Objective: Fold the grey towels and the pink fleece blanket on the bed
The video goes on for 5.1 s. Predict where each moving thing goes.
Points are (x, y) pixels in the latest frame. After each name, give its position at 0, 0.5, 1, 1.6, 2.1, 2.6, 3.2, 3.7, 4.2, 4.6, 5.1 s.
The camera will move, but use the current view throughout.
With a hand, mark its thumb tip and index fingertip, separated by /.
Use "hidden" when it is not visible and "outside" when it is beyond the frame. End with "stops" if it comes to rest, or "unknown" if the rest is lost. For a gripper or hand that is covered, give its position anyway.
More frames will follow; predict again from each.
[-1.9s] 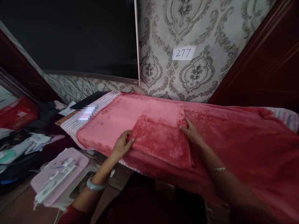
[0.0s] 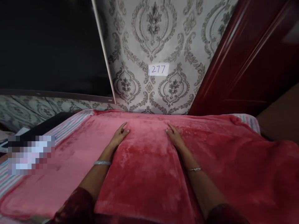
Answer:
pink fleece blanket: (192, 165) (194, 166) (196, 168) (195, 164) (201, 168) (206, 170) (201, 168) stops
left hand: (131, 130)/(127, 124) (132, 132)/(131, 126) (134, 132)/(132, 124) (142, 128)/(140, 123) (142, 129)/(140, 123) (148, 145)/(146, 134) (148, 146)/(146, 135) (145, 144)/(145, 135) (140, 130)/(141, 125) (143, 130)/(140, 124) (143, 130)/(141, 124)
right hand: (165, 131)/(166, 124) (168, 134)/(167, 127) (166, 138)/(166, 129) (168, 131)/(166, 124) (167, 151)/(169, 136) unknown

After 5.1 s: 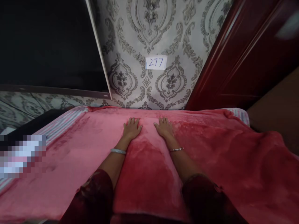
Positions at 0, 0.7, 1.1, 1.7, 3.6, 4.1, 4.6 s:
pink fleece blanket: (192, 159) (192, 159) (192, 159) (192, 159) (171, 157) (153, 157) (153, 135)
left hand: (141, 125)/(138, 119) (138, 150)/(140, 140) (140, 149)/(141, 138) (135, 174)/(136, 157) (109, 195)/(101, 177) (118, 205)/(107, 181) (59, 210)/(52, 179)
right hand: (155, 123)/(160, 118) (140, 154)/(142, 141) (165, 156)/(167, 143) (138, 184)/(140, 162) (149, 126)/(147, 120) unknown

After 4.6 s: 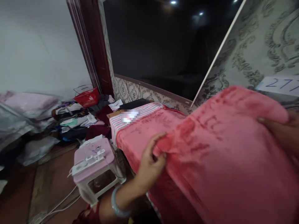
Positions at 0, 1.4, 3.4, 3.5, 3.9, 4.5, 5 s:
pink fleece blanket: (238, 162) (223, 186) (230, 179) (231, 178) (232, 182) (233, 190) (230, 194)
left hand: (166, 153)/(166, 134) (199, 173)/(206, 163) outside outside outside outside (214, 219)/(219, 205)
right hand: (258, 122)/(258, 114) (298, 211)/(295, 197) unknown

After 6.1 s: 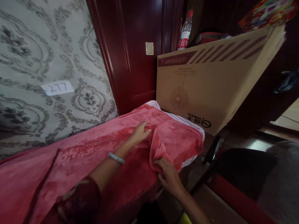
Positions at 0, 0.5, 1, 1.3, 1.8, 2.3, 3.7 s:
pink fleece blanket: (89, 174) (95, 165) (80, 188) (79, 191) (101, 177) (126, 158) (125, 163)
left hand: (150, 130)/(152, 124) (141, 124)/(144, 123) (118, 160)/(119, 146) (119, 162)/(125, 148) (125, 106)/(126, 106) (147, 107)/(148, 106) unknown
right hand: (161, 175)/(152, 166) (161, 177)/(152, 168) (162, 177)/(154, 169) (172, 172)/(167, 161) (191, 164)/(188, 158) (188, 152)/(189, 148) (186, 149)/(188, 150)

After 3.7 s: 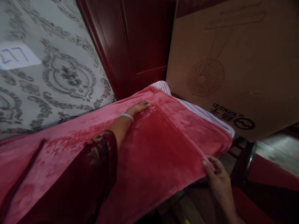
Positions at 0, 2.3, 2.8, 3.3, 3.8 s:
pink fleece blanket: (117, 165) (78, 189) (80, 185) (64, 188) (55, 196)
right hand: (202, 159)/(204, 157) (154, 106)/(159, 110) (157, 107)/(162, 110) (176, 127)/(182, 127) (178, 129)/(181, 127)

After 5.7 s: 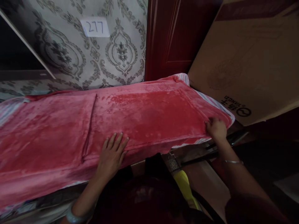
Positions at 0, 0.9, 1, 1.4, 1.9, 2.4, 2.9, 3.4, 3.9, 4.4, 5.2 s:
left hand: (125, 148)/(128, 138) (108, 130)/(110, 118) (108, 128)/(110, 116) (110, 111)/(109, 103) (110, 112)/(109, 105) (110, 111)/(110, 105) (109, 113)/(108, 106) (109, 113)/(109, 106) stops

